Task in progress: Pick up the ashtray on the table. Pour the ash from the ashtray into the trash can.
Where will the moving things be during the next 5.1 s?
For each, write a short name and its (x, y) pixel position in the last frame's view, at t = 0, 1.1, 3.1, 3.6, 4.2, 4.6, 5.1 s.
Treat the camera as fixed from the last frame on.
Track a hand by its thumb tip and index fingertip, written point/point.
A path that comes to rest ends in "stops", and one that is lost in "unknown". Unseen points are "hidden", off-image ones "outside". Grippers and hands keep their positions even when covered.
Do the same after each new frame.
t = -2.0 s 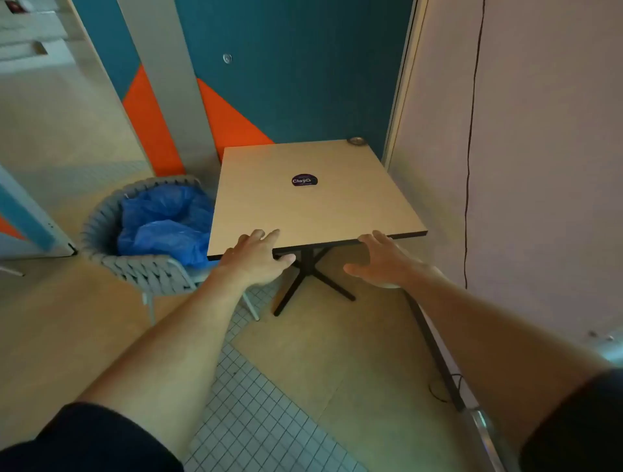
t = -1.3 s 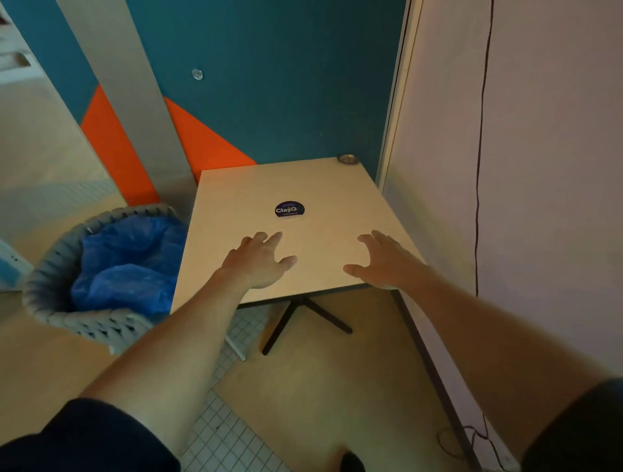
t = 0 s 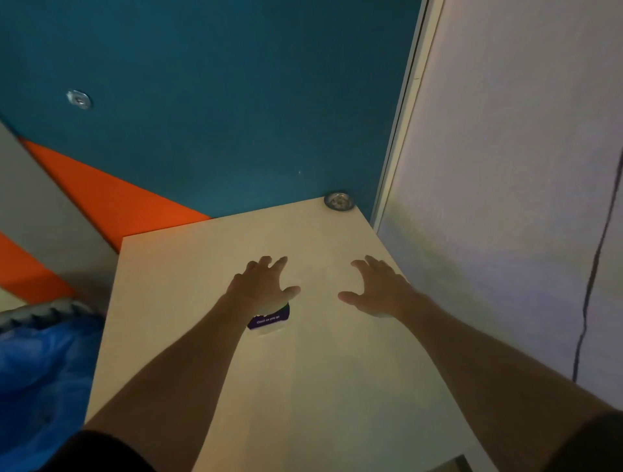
round metal ashtray: (339, 201) (339, 201) (342, 199) (343, 187) (329, 181) (292, 188) (196, 231)
left hand: (298, 285)/(284, 255) (331, 249)/(322, 225) (329, 235)/(317, 213) (319, 205)/(321, 205) (309, 183)/(312, 184) (269, 192)/(270, 189) (168, 237)/(171, 237)
right hand: (339, 292)/(354, 259) (352, 220)/(359, 212) (354, 199)/(355, 201) (357, 186)/(357, 188) (348, 181)/(348, 180) (315, 186)/(312, 186) (226, 224)/(222, 225)

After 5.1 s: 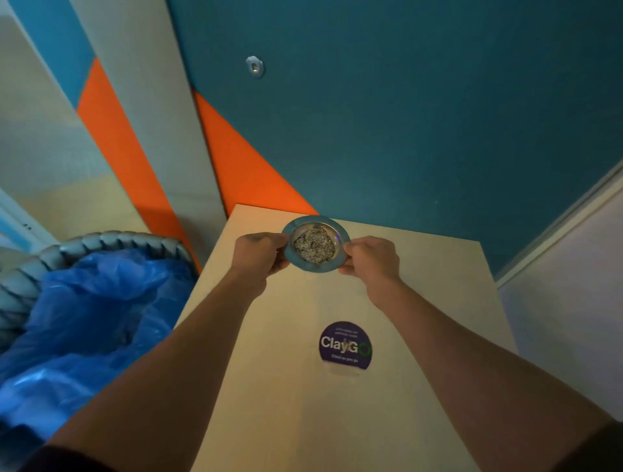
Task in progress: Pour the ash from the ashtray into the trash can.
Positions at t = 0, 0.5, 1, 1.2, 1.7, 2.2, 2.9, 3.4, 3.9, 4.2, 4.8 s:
round metal ashtray: (315, 243) (188, 268) (123, 291) (111, 298) (98, 315) (97, 319) (84, 313) (94, 316) (92, 313) (94, 308) (89, 300)
left hand: (285, 239)/(289, 241) (158, 268)/(162, 270) (94, 297)/(101, 298) (79, 303)/(84, 304) (72, 322)/(73, 323) (73, 328)/(74, 329) (71, 319)/(72, 321) (82, 324)/(87, 324) (84, 323)/(88, 325) (84, 319)/(84, 326) (80, 315)/(80, 322)
right hand: (349, 248)/(345, 248) (225, 265)/(219, 267) (159, 282)/(156, 285) (153, 290)/(147, 295) (146, 328)/(153, 330) (145, 336)/(161, 339) stops

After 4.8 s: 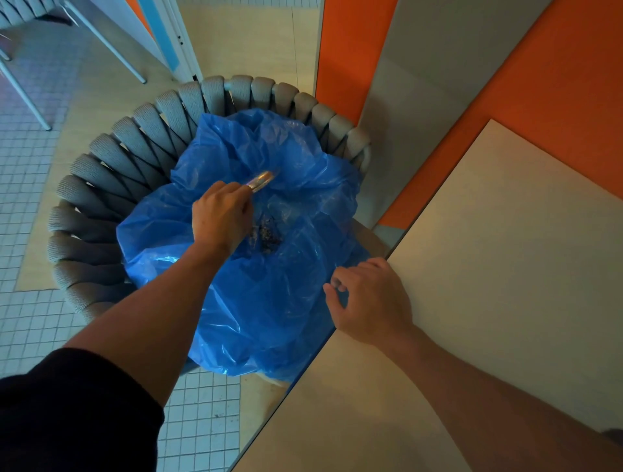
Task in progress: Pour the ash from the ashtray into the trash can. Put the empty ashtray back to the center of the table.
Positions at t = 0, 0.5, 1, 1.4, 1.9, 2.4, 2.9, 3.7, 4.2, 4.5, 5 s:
round metal ashtray: (257, 183) (259, 204) (261, 210) (260, 203) (259, 213) (245, 210) (250, 210) (290, 221) (372, 296) (446, 376) outside
left hand: (243, 199)/(239, 208) (246, 214)/(246, 219) (244, 219)/(245, 222) (244, 216)/(244, 219) (243, 225)/(245, 226) (234, 214)/(234, 221) (232, 214)/(235, 219) (254, 222)/(257, 223) (326, 287)/(335, 289) (397, 359)/(404, 361) outside
right hand: (325, 282)/(337, 292) (326, 282)/(338, 292) (326, 282)/(338, 293) (327, 282)/(338, 292) (326, 282)/(337, 291) (326, 281)/(337, 291) (326, 282)/(336, 290) (337, 245)/(340, 248) (416, 322)/(418, 319) (494, 416)/(497, 413) outside

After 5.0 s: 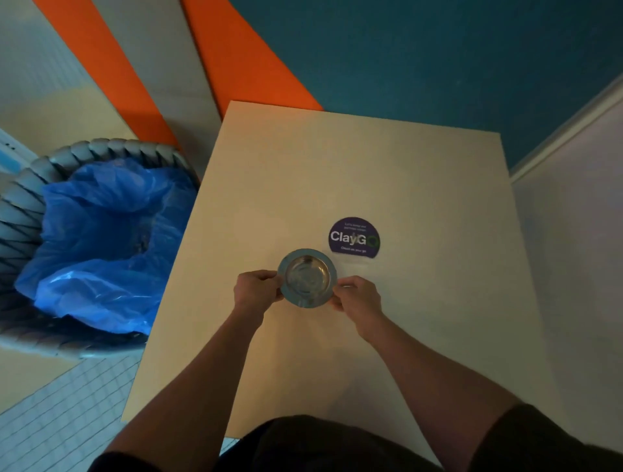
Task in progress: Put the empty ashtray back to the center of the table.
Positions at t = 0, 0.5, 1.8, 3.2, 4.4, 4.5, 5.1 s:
round metal ashtray: (307, 277) (353, 311) (358, 313) (355, 317) (352, 288) (353, 278) (356, 238)
left hand: (280, 280)/(283, 278) (325, 311)/(329, 307) (333, 294)/(335, 297) (323, 316)/(326, 318) (328, 293)/(327, 288) (328, 283)/(327, 279) (332, 241)/(333, 236)
right hand: (336, 287)/(337, 285) (381, 328)/(381, 323) (384, 335)/(382, 334) (383, 325)/(382, 328) (378, 296)/(375, 294) (378, 287)/(375, 285) (380, 247)/(377, 247)

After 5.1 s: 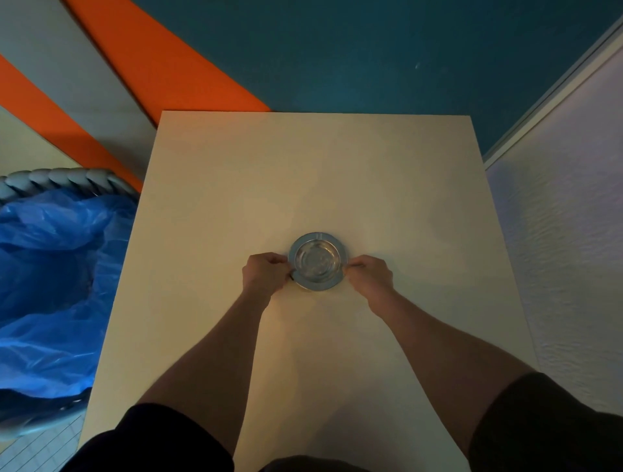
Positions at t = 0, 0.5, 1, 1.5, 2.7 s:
left hand: (290, 268)/(290, 262) (290, 263)/(288, 262) (289, 268)/(288, 262) (289, 267)/(288, 260) (280, 259)/(283, 261)

